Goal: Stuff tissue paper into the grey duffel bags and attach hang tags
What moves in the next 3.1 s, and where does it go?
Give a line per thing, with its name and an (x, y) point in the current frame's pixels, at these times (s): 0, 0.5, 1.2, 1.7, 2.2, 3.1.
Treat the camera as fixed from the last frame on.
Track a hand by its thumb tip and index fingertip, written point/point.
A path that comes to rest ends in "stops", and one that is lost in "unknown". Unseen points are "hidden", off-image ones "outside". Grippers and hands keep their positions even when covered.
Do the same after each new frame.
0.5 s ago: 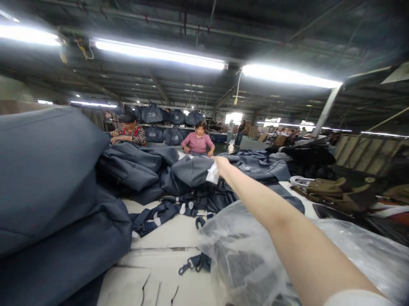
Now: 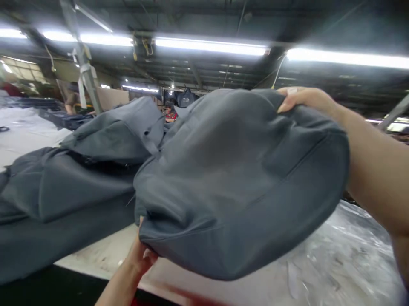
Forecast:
grey duffel bag: (240, 183) (160, 191) (170, 208) (177, 215) (180, 230) (177, 222)
crumpled white tissue: (291, 91) (230, 168) (236, 206) (248, 161) (249, 185) (233, 165)
right hand: (291, 94)/(285, 106) (229, 167)/(227, 167) (227, 192)/(226, 182) (236, 165)/(237, 142) (234, 188)/(229, 177) (219, 166)/(220, 159)

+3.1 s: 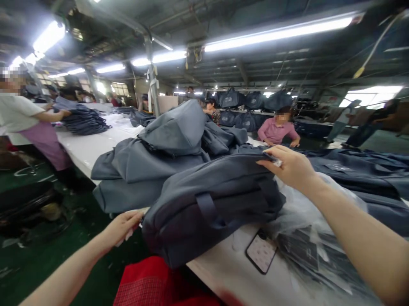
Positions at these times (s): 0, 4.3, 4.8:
grey duffel bag: (211, 204) hidden (189, 216)
crumpled white tissue: (276, 162) hidden (131, 202)
right hand: (258, 161)/(260, 155) (246, 204)/(247, 200) (277, 158)/(274, 164)

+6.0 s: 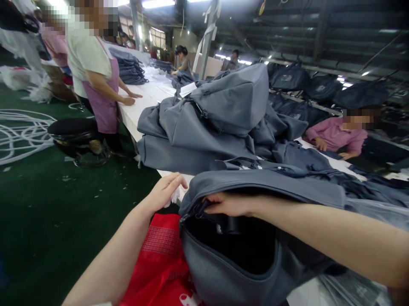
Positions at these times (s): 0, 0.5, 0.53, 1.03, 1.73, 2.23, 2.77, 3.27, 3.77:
grey duffel bag: (249, 234) (258, 240) (259, 240) (256, 239) (256, 246) (249, 246) (240, 234) (250, 237) (261, 232)
dark shoulder strap with clips: (220, 221) (214, 224) (213, 224) hidden hidden hidden (288, 280) stops
crumpled white tissue: (174, 197) (168, 211) (168, 212) (161, 228) (174, 243) (173, 239) (168, 212) (246, 193) hidden
left hand: (184, 181)/(184, 189) (184, 216)/(181, 230) (184, 214)/(181, 229) (169, 202)/(172, 219) (184, 232)/(185, 236) (186, 229)/(184, 233) (181, 200)/(174, 192) (266, 192)/(263, 180) (355, 238)/(341, 223)

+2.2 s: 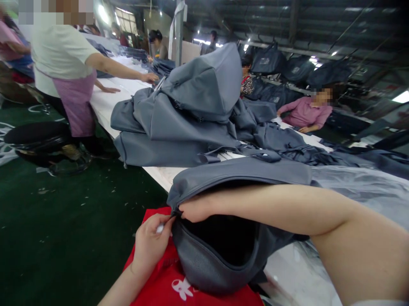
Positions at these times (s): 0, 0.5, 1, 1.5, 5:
grey duffel bag: (233, 223) (227, 212) (253, 217) (272, 216) (254, 159)
crumpled white tissue: (160, 229) (149, 205) (219, 174) hidden (211, 172)
left hand: (172, 218)/(171, 221) (161, 191)/(154, 185) (236, 170)/(236, 161) (311, 198)/(301, 188) (224, 172)/(216, 159)
right hand: (183, 217)/(187, 218) (276, 214)/(264, 197) (321, 256)/(299, 246) (306, 199)/(312, 176) (329, 184)/(319, 184)

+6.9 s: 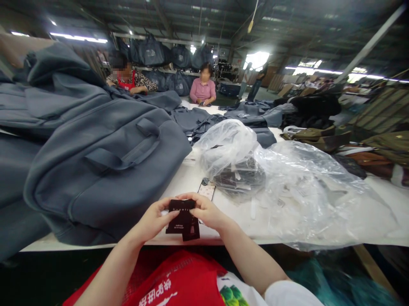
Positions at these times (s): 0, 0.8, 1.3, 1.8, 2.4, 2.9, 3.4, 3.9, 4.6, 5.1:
grey duffel bag: (110, 170) (110, 170) (110, 170) (110, 170) (110, 170) (128, 172) (123, 173) (124, 174) (129, 176) (126, 177)
black and pink hang tag set: (183, 218) (186, 239) (175, 228) (169, 222) (112, 251) (21, 209) (53, 186) (75, 179) (46, 174) (88, 182)
crumpled white tissue: hidden hidden (162, 217) (137, 229) (87, 256) outside (31, 177) hidden hidden hidden
left hand: (180, 211)/(181, 203) (185, 220)/(185, 220) (175, 214)/(173, 203) (164, 213)/(163, 200) (104, 230)/(111, 235) (3, 164)/(23, 173) (54, 147)/(62, 156) (73, 145)/(82, 152) (103, 154)/(93, 148) unknown
right hand: (192, 214)/(180, 199) (189, 211)/(185, 199) (190, 190)/(183, 199) (166, 198)/(166, 205) (110, 193)/(105, 204) (92, 142)/(92, 136) (82, 153)/(72, 142) (84, 136)/(86, 154) (105, 126)/(109, 135) (114, 159)/(119, 166)

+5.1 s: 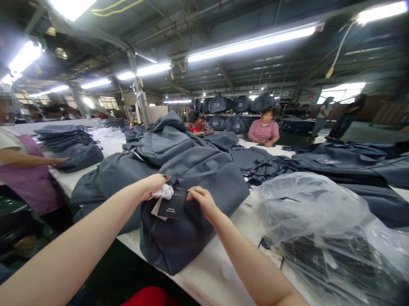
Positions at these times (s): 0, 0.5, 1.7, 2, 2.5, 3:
black and pink hang tag set: (170, 204) (177, 202) (196, 219) (204, 208) (197, 219) (207, 218)
crumpled white tissue: hidden (169, 194) (174, 220) (170, 193) (144, 197) (98, 267)
right hand: (190, 191)/(192, 198) (197, 223)/(189, 202) (197, 221)/(198, 211) (204, 211)/(205, 205) (198, 227)/(198, 217) (221, 229)/(221, 227)

